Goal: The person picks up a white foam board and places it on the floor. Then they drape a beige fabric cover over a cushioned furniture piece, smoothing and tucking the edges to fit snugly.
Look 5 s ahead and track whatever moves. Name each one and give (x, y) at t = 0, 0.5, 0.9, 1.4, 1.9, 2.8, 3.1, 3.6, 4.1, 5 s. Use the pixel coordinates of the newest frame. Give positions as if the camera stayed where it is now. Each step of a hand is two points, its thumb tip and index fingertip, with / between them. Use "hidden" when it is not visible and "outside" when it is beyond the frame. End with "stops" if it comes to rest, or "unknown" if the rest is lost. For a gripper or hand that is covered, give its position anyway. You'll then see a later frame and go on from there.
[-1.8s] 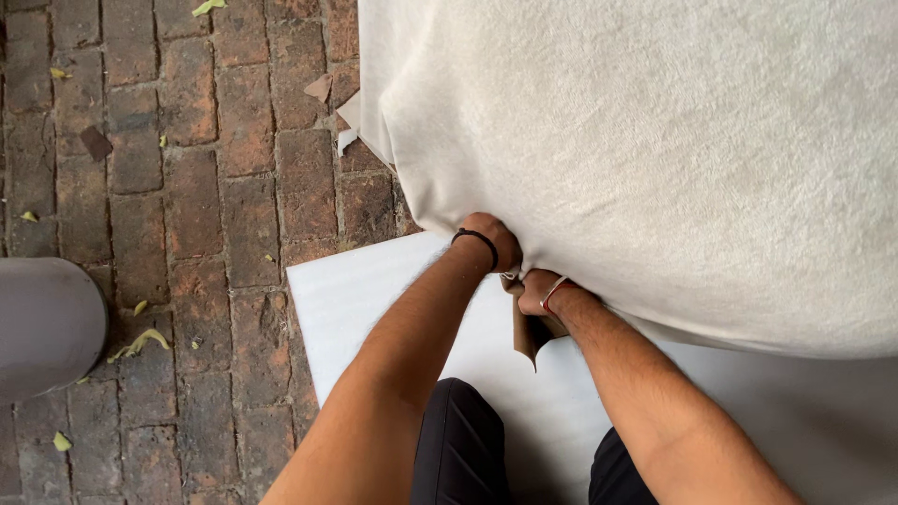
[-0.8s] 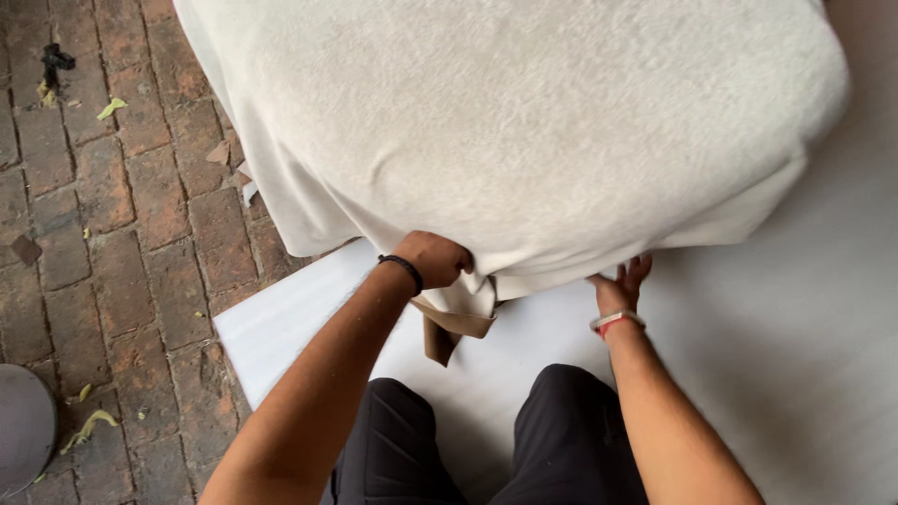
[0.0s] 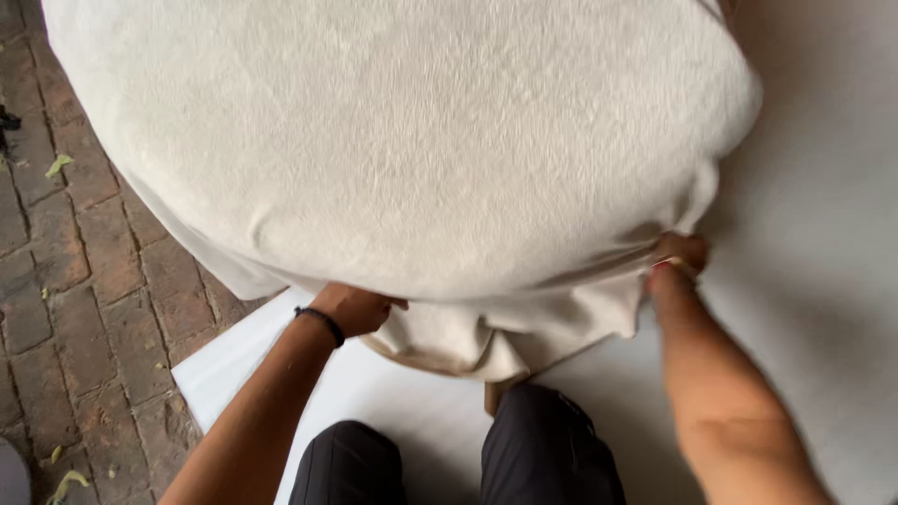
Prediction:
beige fabric cover: (414, 126) (403, 136) (413, 147) (406, 156) (429, 177) (432, 139) (455, 103) (315, 58) (324, 4) outside
left hand: (385, 302)/(402, 304) (437, 335)/(436, 319) (532, 364)/(515, 306) (542, 371)/(534, 370) (504, 290)/(498, 281) (548, 273)/(539, 250) (556, 327)/(544, 304) (332, 317)/(351, 312) (254, 238)/(278, 235) (312, 238)/(320, 253)
right hand: (666, 230)/(672, 219) (616, 206)/(614, 196) (641, 250)/(640, 242) (645, 259)/(642, 244) (592, 204)/(594, 189) (618, 332)/(676, 319) (425, 276)/(416, 204) (177, 216)/(175, 162) (169, 175)/(159, 132) (300, 271)/(280, 235)

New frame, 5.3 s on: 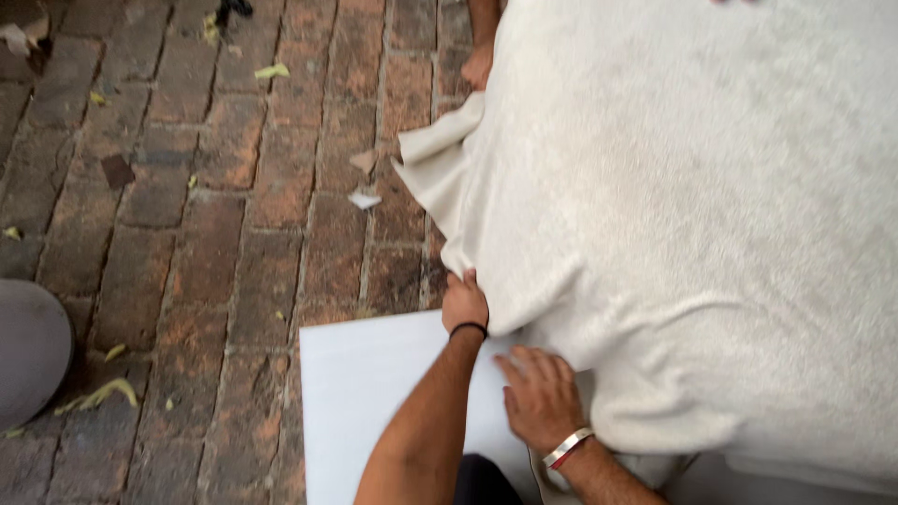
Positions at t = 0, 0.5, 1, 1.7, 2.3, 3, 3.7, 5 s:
beige fabric cover: (695, 196) (663, 244) (655, 255) (658, 257) (672, 248) (781, 235) (799, 221) (841, 267)
left hand: (471, 272)/(462, 286) (438, 270)/(433, 287) (449, 261)/(439, 274) (464, 234)/(456, 248) (473, 313)/(427, 296) (601, 276)/(545, 215) (545, 267)/(521, 228) (663, 237)/(658, 176)
right hand: (505, 389)/(501, 343) (547, 379)/(538, 364) (505, 392)/(518, 394) (508, 366)/(519, 377) (493, 372)/(511, 343) (622, 483)/(601, 463) (611, 354)/(578, 301) outside

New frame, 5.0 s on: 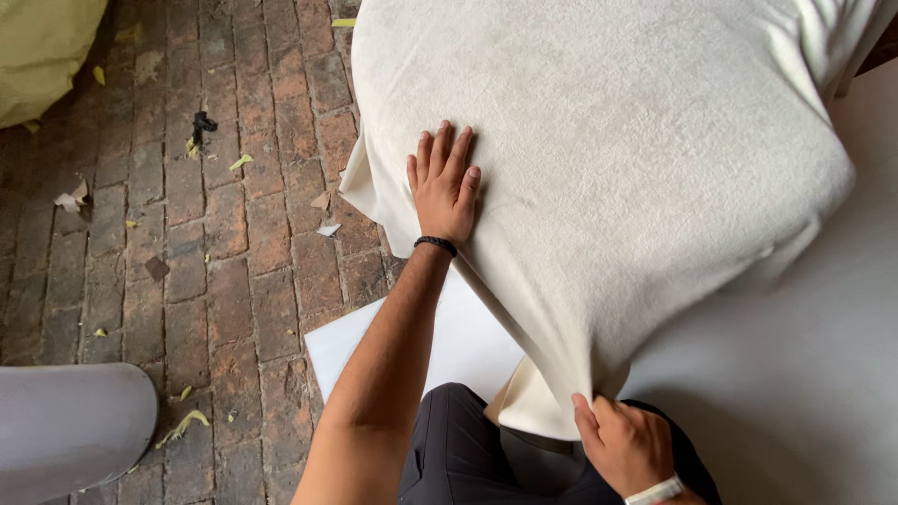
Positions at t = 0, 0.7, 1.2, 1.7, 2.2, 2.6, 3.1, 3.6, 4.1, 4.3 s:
beige fabric cover: (596, 140) (583, 148) (556, 147) (538, 143) (541, 168) (507, 172) (499, 165) (566, 127) (624, 18) (624, 15)
left hand: (479, 166)/(468, 127) (574, 350)/(582, 310) (590, 370)/(552, 327) (620, 348)/(603, 328) (600, 395)/(598, 394) (571, 364)/(561, 364) (584, 352)/(573, 348) (639, 337)/(612, 331) (567, 105)/(546, 63) (555, 77)/(530, 42)
right hand: (575, 400)/(598, 425) (577, 339)/(578, 327) (661, 344)/(696, 332) (729, 284)/(728, 268) (876, 305)/(869, 301) (771, 223)/(761, 228) (719, 228)/(717, 233) (671, 196)/(690, 145) (578, 83)/(592, 39) (570, 56)/(585, 16)

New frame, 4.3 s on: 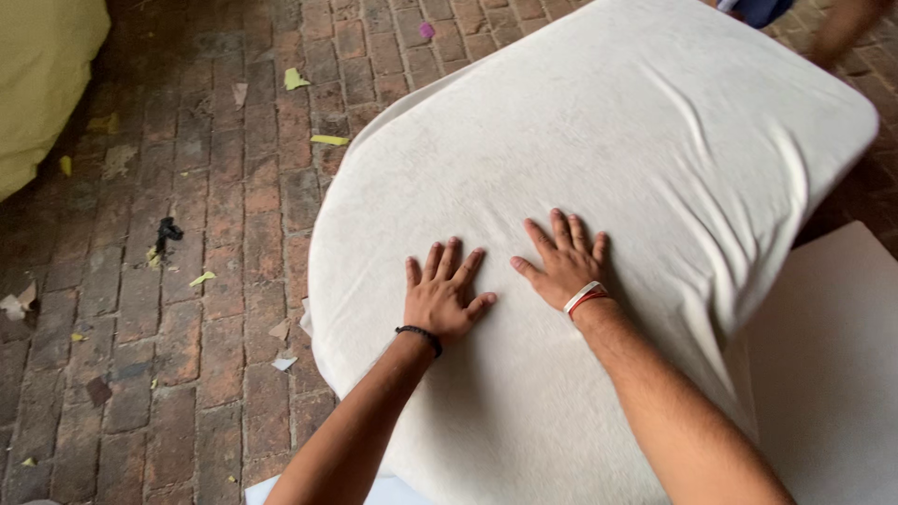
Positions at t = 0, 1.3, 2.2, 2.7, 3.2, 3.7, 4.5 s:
beige fabric cover: (561, 238) (539, 194) (510, 204) (520, 230) (494, 239) (509, 218) (510, 218)
left hand: (496, 294)/(477, 248) (463, 144)/(443, 122) (454, 136)/(433, 111) (458, 124)/(452, 104) (373, 230)/(369, 243) (415, 175)/(424, 192) (396, 218)/(396, 225)
right hand: (514, 261)/(530, 221) (495, 124)/(520, 97) (487, 116)/(509, 88) (461, 147)/(475, 113) (383, 176)/(399, 157) (393, 183)/(407, 160) (387, 184)/(400, 164)

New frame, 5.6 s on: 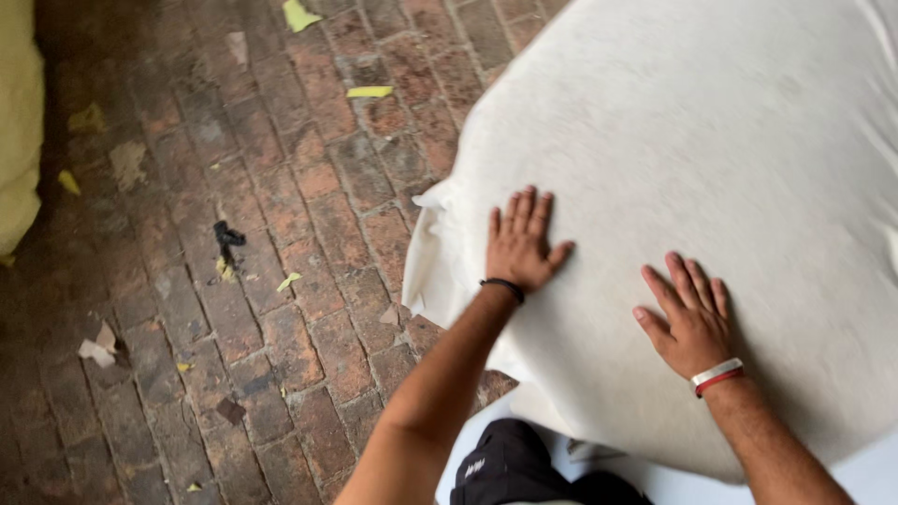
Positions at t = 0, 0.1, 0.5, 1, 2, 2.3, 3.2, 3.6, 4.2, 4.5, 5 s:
beige fabric cover: (673, 224) (702, 228) (763, 257) (845, 287) stops
black smartphone: hidden hidden hidden hidden hidden hidden (892, 417) (883, 438) outside outside outside
left hand: (570, 242)/(545, 193) (566, 243)/(540, 193) (645, 306)/(623, 243) (712, 377)/(712, 313) (701, 388)/(706, 325) (701, 388)/(702, 324) (696, 379)/(703, 318) (695, 378)/(701, 319) (692, 380)/(697, 318) (702, 380)/(705, 317) (704, 379)/(707, 317)
right hand: (633, 307)/(642, 264) (648, 332)/(664, 290) (668, 368)/(682, 331) (730, 458)/(735, 437) outside outside outside/(859, 376) outside/(845, 402) outside/(880, 437) outside outside

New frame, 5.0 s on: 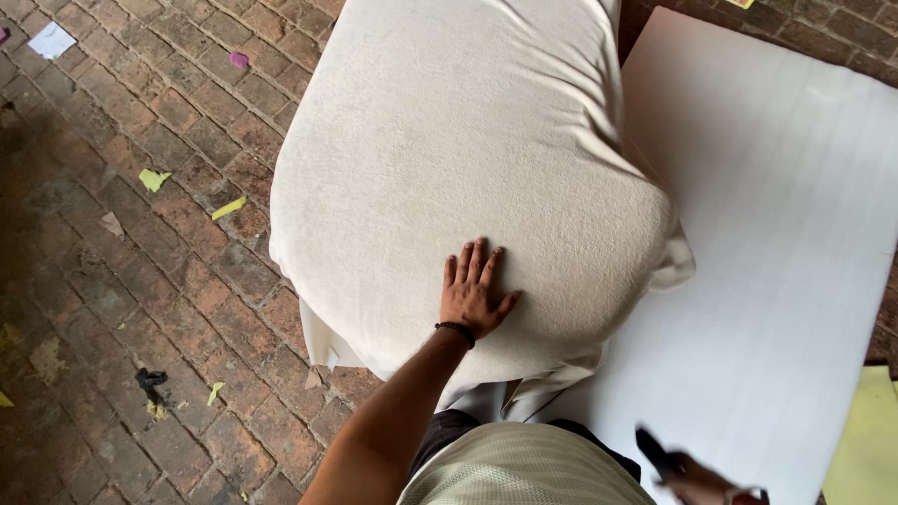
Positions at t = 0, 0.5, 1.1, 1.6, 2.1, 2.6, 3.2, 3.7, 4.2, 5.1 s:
beige fabric cover: (463, 168) (463, 168) (468, 181) (456, 119) (447, 72) (454, 67) (457, 59) (467, 67) (470, 87) (428, 8)
black smartphone: (657, 454) (636, 484) hidden hidden hidden hidden hidden hidden hidden hidden
left hand: (516, 293)/(495, 246) (515, 295)/(494, 248) (500, 294)/(486, 248) (466, 205)/(448, 170) (454, 97)/(443, 73) (461, 60)/(447, 37) (463, 31)/(446, 8) outside outside (448, 97)/(444, 56)
right hand: (650, 442)/(656, 453) outside/(620, 468) (604, 373)/(606, 349) (482, 207)/(496, 169) (477, 116)/(497, 80) (472, 65)/(495, 33) (471, 40)/(490, 4) outside unknown

